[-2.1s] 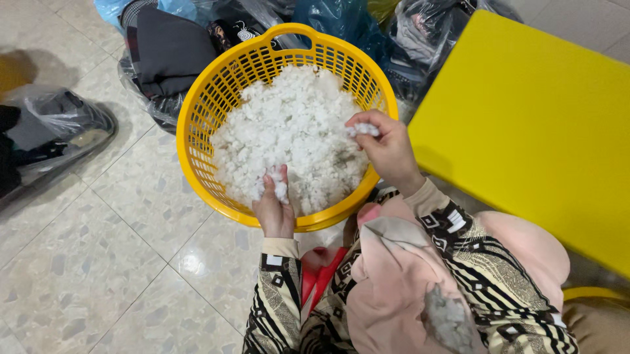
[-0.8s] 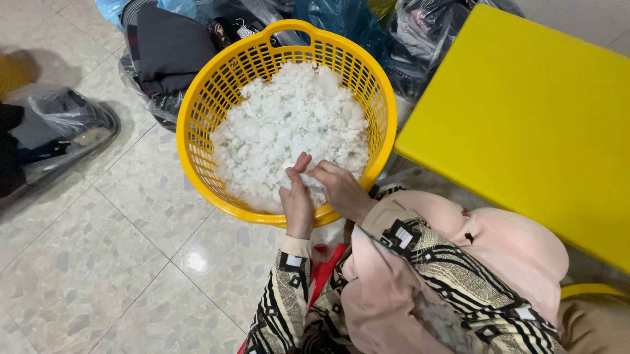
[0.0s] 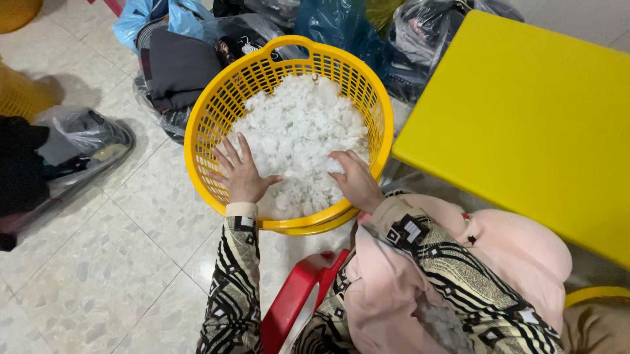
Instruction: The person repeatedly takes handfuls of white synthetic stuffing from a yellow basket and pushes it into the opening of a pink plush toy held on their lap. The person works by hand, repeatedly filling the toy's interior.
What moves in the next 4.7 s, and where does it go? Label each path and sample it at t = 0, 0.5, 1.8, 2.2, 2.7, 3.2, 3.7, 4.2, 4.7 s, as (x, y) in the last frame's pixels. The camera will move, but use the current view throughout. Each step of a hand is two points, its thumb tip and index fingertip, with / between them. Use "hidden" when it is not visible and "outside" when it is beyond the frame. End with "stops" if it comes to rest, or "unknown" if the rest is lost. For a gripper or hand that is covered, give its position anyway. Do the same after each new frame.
pink plush toy: (443, 280) (443, 280) (443, 280) (443, 280) (443, 280) (455, 280) (462, 273) stops
left hand: (283, 177)/(238, 130) (334, 176)/(321, 144) (301, 163)/(277, 129) (309, 180)/(292, 156) (314, 176)/(292, 150) (416, 250)/(418, 235) (425, 258)/(435, 248) (447, 240)/(453, 232) (446, 236)/(471, 224)
right hand: (332, 171)/(330, 154) (335, 172)/(335, 140) (332, 164)/(335, 159) (320, 166)/(333, 129) (333, 163)/(342, 111) (467, 302)/(456, 289) (493, 289)/(497, 272) (466, 300)/(466, 281) (444, 271)/(465, 247)

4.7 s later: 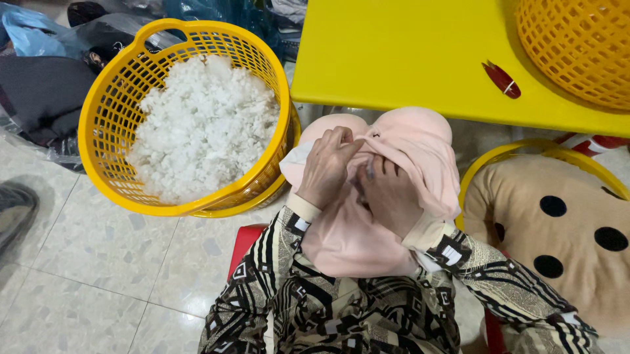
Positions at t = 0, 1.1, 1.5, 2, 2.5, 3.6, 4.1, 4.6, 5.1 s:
pink plush toy: (376, 189) (374, 189) (374, 190) (372, 188) (374, 190) (375, 194) (381, 200) (347, 183) (347, 183)
clump of white stuffing: hidden (396, 176) (394, 178) (377, 183) (364, 168) (366, 179) (259, 114) (207, 144) (199, 154)
left hand: (348, 158)/(362, 139) (400, 219)/(381, 144) (391, 195)/(404, 160) (375, 206)/(375, 173) (358, 162)/(360, 133) (371, 200)/(371, 163) (256, 109)/(250, 97) (194, 143)/(193, 135) (212, 149)/(205, 139)
right hand: (361, 190)/(371, 164) (405, 172)/(406, 167) (389, 190)/(399, 155) (387, 208)/(401, 156) (380, 189)/(377, 159) (369, 194)/(364, 154) (387, 200)/(380, 165) (232, 169)/(205, 114) (216, 142)/(200, 141)

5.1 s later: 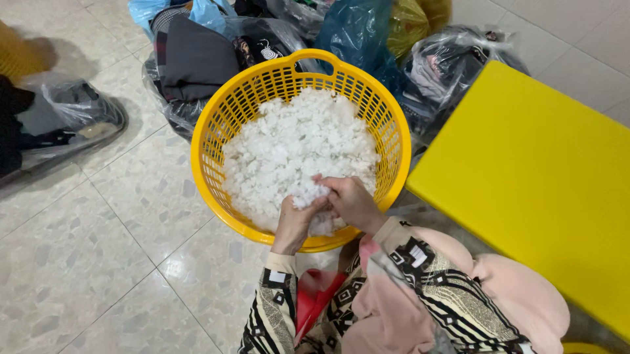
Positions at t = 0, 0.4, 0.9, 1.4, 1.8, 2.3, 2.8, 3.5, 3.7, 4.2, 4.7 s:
clump of white stuffing: (308, 195) (284, 199) (279, 203) (302, 205) (290, 205) (279, 202) (318, 195) (311, 208) (310, 205) (314, 197) (325, 203)
left hand: (323, 198)/(318, 181) (299, 190)/(293, 185) (286, 187)/(277, 179) (291, 187)/(290, 180) (274, 190)/(273, 184) (272, 188)/(271, 184) (325, 206)/(311, 176) (320, 214)/(317, 206) (319, 207)/(313, 199) (308, 191)/(314, 178) (309, 191)/(314, 189)
right hand: (330, 192)/(316, 183) (390, 139)/(383, 136) (364, 193)/(350, 149) (310, 229)/(305, 190) (331, 211)/(327, 202) (356, 179)/(371, 138) (321, 213)/(317, 174) (372, 160)/(372, 156) (371, 156)/(379, 128) (314, 225)/(316, 174) (328, 204)/(327, 193)

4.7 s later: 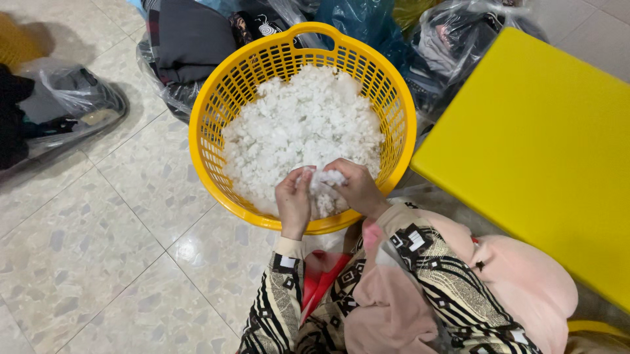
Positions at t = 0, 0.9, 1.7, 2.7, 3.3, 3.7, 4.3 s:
clump of white stuffing: (325, 183) (344, 168) (350, 163) (320, 177) (322, 173) (326, 181) hidden
left hand: (309, 172)/(314, 169) (337, 181)/(319, 147) (327, 171)/(306, 144) (324, 179)/(322, 168) (315, 168)/(320, 153) (318, 169)/(323, 165) (330, 183)/(324, 171)
right hand: (328, 184)/(327, 173) (333, 178)/(337, 159) (368, 147)/(347, 151) (379, 137)/(378, 135) (336, 177)/(345, 131) (337, 183)/(328, 171) (360, 159)/(374, 123)

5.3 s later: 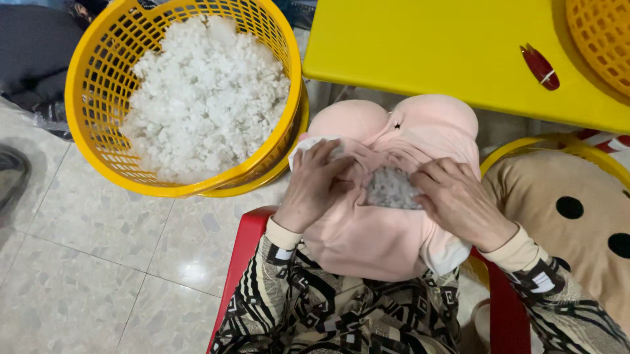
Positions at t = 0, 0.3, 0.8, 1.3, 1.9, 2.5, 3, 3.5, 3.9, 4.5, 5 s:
pink plush toy: (389, 187) (390, 195) (388, 192) (392, 195) (391, 197) (382, 196) (388, 196) (401, 192) stops
clump of white stuffing: hidden hidden hidden (417, 189) (421, 194) (384, 171) (326, 133) (239, 115) (218, 135) (217, 139) (180, 152)
left hand: (351, 188)/(351, 161) (340, 181)/(342, 155) (344, 184)/(345, 157) (341, 181)/(342, 155) (379, 203)/(380, 143) (394, 158)/(396, 161) (287, 92)/(315, 103) (184, 105)/(208, 92) (214, 129)/(199, 115) (229, 135)/(221, 126) (193, 143)/(182, 136)
right hand: (419, 203)/(413, 180) (422, 204)/(418, 181) (379, 191)/(368, 176) (455, 185)/(440, 174) (461, 189)/(451, 176) (396, 212)/(407, 154) (392, 210)/(386, 180) (285, 172)/(269, 107) (238, 133)/(231, 124) (227, 125)/(225, 125) (273, 47)/(274, 45)

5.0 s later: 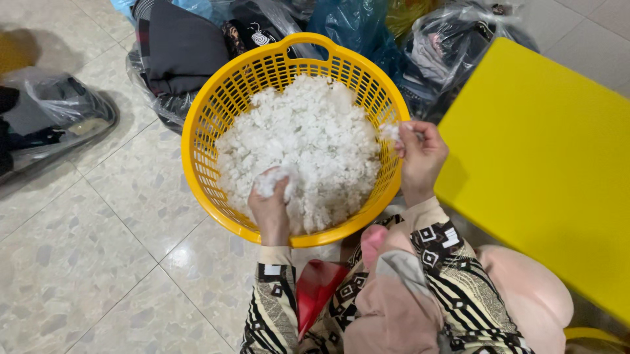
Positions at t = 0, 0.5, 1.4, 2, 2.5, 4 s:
clump of white stuffing: (274, 184) (293, 185) (310, 186) (272, 189) (285, 185) (266, 190)
left hand: (286, 178)/(278, 168) (273, 174)/(284, 162) (312, 180)/(310, 169) (271, 177)/(271, 174) (274, 174)/(276, 164) (264, 177)/(264, 173)
right hand: (401, 129)/(402, 128) (337, 179)/(336, 152) (319, 193)/(316, 172) (363, 154)/(363, 152) (322, 189)/(337, 139) (390, 152)/(382, 140)

